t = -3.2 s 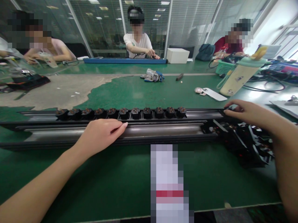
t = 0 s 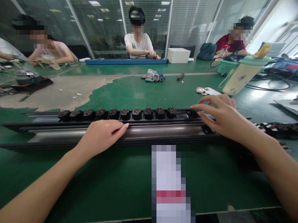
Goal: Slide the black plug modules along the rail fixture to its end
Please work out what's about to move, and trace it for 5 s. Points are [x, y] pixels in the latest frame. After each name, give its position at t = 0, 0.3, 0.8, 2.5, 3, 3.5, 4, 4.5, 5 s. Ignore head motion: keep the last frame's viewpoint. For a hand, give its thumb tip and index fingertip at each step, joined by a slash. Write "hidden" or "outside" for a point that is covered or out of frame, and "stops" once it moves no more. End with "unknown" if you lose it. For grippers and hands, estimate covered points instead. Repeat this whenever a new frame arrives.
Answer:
black plug module: [193, 113] [192, 114] [222, 114] hidden [225, 125] [222, 126] stops
black plug module: [171, 113] [171, 113] [171, 113] [171, 113] [171, 113] [171, 113] [171, 113] [176, 113] [205, 112]
right hand: [199, 115]/[189, 111] [197, 117]/[188, 116] [221, 112]/[217, 114] unknown

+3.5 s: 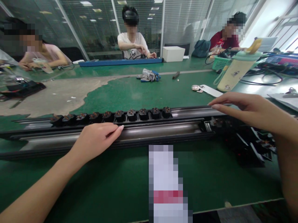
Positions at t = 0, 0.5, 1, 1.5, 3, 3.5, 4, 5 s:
black plug module: [166, 112] [166, 112] [171, 112] [201, 110] hidden [225, 148] [220, 150] [219, 152]
right hand: [214, 109]/[209, 108] [182, 114]/[179, 112] [167, 116]/[168, 112] [197, 113]/[197, 108] unknown

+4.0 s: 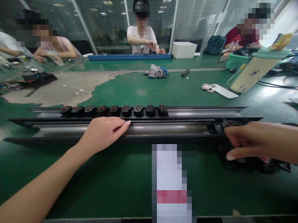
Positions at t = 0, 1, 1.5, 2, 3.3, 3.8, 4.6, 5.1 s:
black plug module: [162, 110] [163, 111] [177, 112] [207, 111] [255, 110] [261, 112] [217, 138] [208, 159]
right hand: [221, 153]/[241, 147] [171, 123]/[160, 113] [182, 117]/[176, 111] [222, 103]/[208, 111] [239, 108]/[254, 112] [249, 106]/[259, 111] [221, 140]/[213, 131] [211, 159]/[200, 162]

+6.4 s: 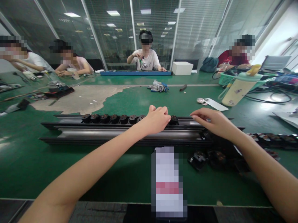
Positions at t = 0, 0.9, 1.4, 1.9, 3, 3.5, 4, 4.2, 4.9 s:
black plug module: [173, 120] [203, 119] [220, 120] [240, 123] [188, 151] [197, 154] [196, 160] stops
black plug module: [142, 119] [142, 119] [142, 119] [142, 119] [142, 119] [142, 119] [142, 119] [148, 120] [176, 121]
left hand: [168, 120]/[165, 124] [138, 121]/[141, 117] [137, 121]/[142, 118] [138, 122]/[142, 118] [139, 123]/[142, 118] [139, 123]/[141, 118] [138, 123]/[142, 117] [141, 122]/[146, 119] [174, 121]/[179, 122]
right hand: [192, 118]/[190, 118] [200, 119]/[196, 118] [213, 121]/[214, 116] [232, 121]/[237, 120] [187, 159]/[180, 155] [197, 159]/[190, 160] [193, 152]/[188, 155] [195, 128]/[190, 130] [190, 123]/[183, 116]

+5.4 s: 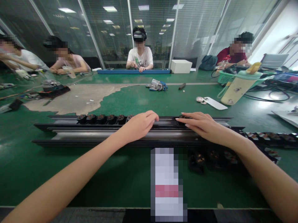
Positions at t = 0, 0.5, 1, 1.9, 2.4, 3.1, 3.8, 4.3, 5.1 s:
black plug module: [183, 120] [195, 122] [213, 124] [240, 128] hidden hidden hidden hidden hidden
black plug module: [131, 118] [131, 118] [131, 118] [131, 118] [137, 120] [142, 121] [159, 121] [173, 121] [178, 121]
left hand: [152, 122]/[158, 124] [140, 130]/[143, 126] [133, 124]/[136, 122] [127, 117]/[126, 118] [136, 120]/[134, 126] [139, 115]/[135, 123] [158, 112]/[154, 121] [171, 114]/[169, 122] [130, 119]/[130, 117]
right hand: [188, 125]/[176, 120] [192, 120]/[190, 122] unknown

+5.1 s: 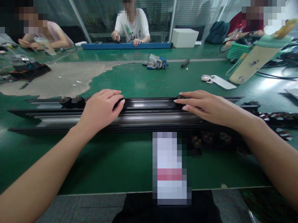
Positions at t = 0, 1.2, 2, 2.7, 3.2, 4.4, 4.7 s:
black plug module: [182, 101] [229, 100] [241, 102] [246, 102] [254, 102] [248, 103] [247, 103]
left hand: [124, 101]/[125, 99] [122, 103]/[123, 104] [121, 103]/[123, 105] [122, 103]/[125, 99] [122, 104]/[122, 91] [122, 103]/[122, 95] [119, 101]/[120, 95]
right hand: [186, 108]/[175, 102] [221, 98]/[224, 97] [229, 99]/[241, 98] [236, 99]/[245, 98] [244, 98]/[255, 99] unknown

